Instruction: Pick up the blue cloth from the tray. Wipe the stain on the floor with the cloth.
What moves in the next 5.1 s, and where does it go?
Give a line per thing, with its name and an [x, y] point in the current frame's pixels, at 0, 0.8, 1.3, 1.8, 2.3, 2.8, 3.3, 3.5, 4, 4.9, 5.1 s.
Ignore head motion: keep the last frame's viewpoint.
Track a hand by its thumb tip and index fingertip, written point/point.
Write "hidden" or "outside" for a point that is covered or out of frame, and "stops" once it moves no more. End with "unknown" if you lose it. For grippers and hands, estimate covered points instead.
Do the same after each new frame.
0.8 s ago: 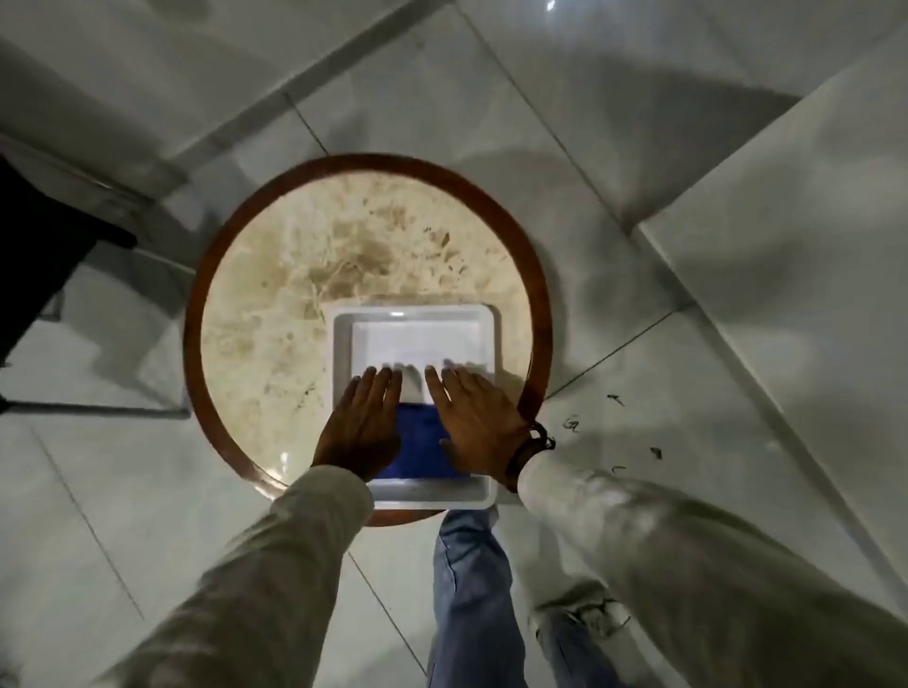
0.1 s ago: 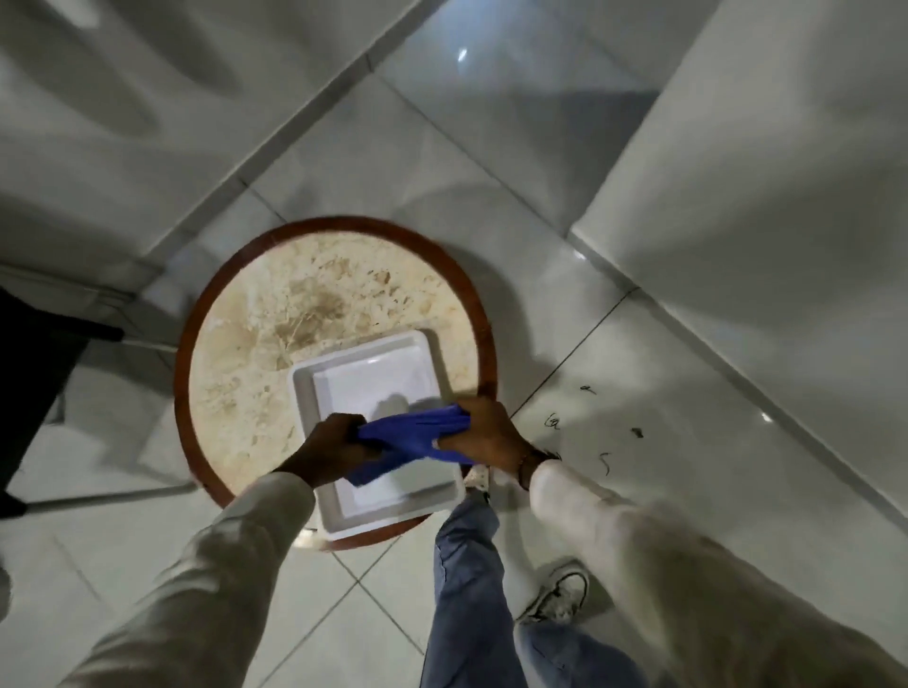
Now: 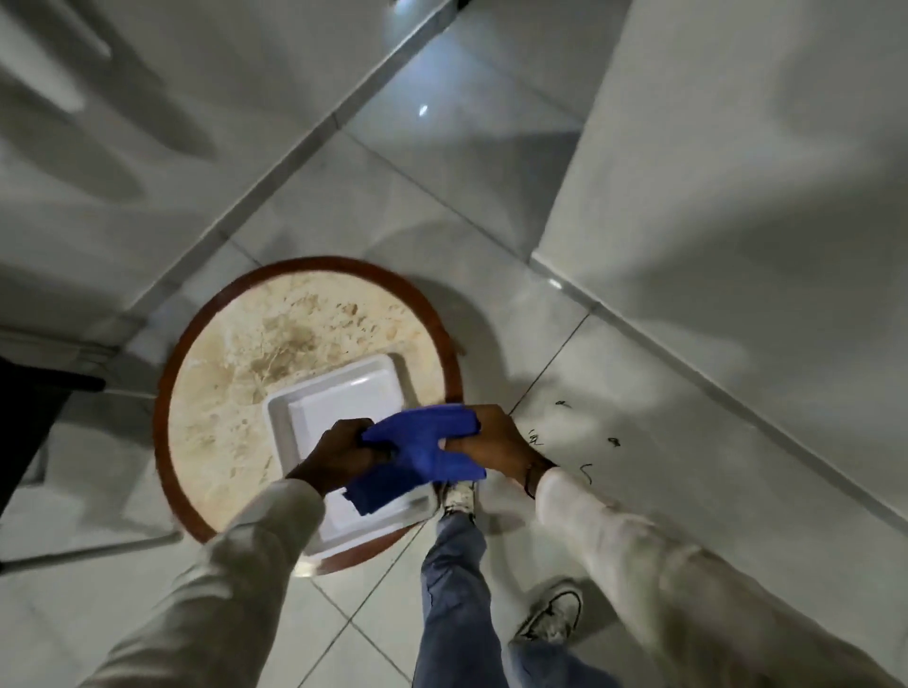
blue cloth: [414, 450] [614, 480] [545, 433] [538, 442] [543, 450] [600, 491] [589, 479] [598, 491] [617, 449] [561, 423] [574, 419]
left hand: [392, 461]/[385, 455] [554, 452]/[543, 426] [512, 456]/[500, 435] [510, 456]/[497, 436] [508, 450]/[495, 431] [532, 456]/[526, 433] stops
right hand: [450, 447]/[444, 431] [612, 481]/[612, 474] [544, 445]/[538, 424] [531, 465]/[529, 437] [536, 472]/[533, 447] [571, 493]/[596, 477] [564, 483]/[584, 464] [578, 499]/[594, 478] [593, 451]/[616, 439] [550, 439]/[554, 416] [563, 433]/[568, 410]

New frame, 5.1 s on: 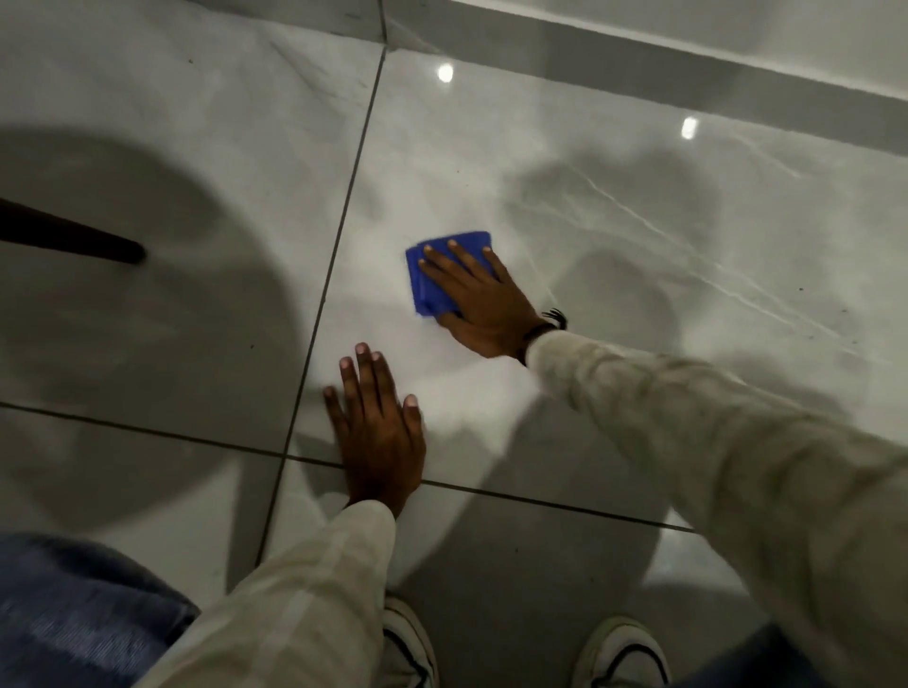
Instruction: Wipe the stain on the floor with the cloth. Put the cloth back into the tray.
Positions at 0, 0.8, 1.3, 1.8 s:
blue cloth: [451, 272] [488, 356] hidden hidden
left hand: [405, 397]/[369, 358] [425, 410]/[387, 374] unknown
right hand: [444, 315]/[432, 261] [496, 361]/[486, 357] unknown

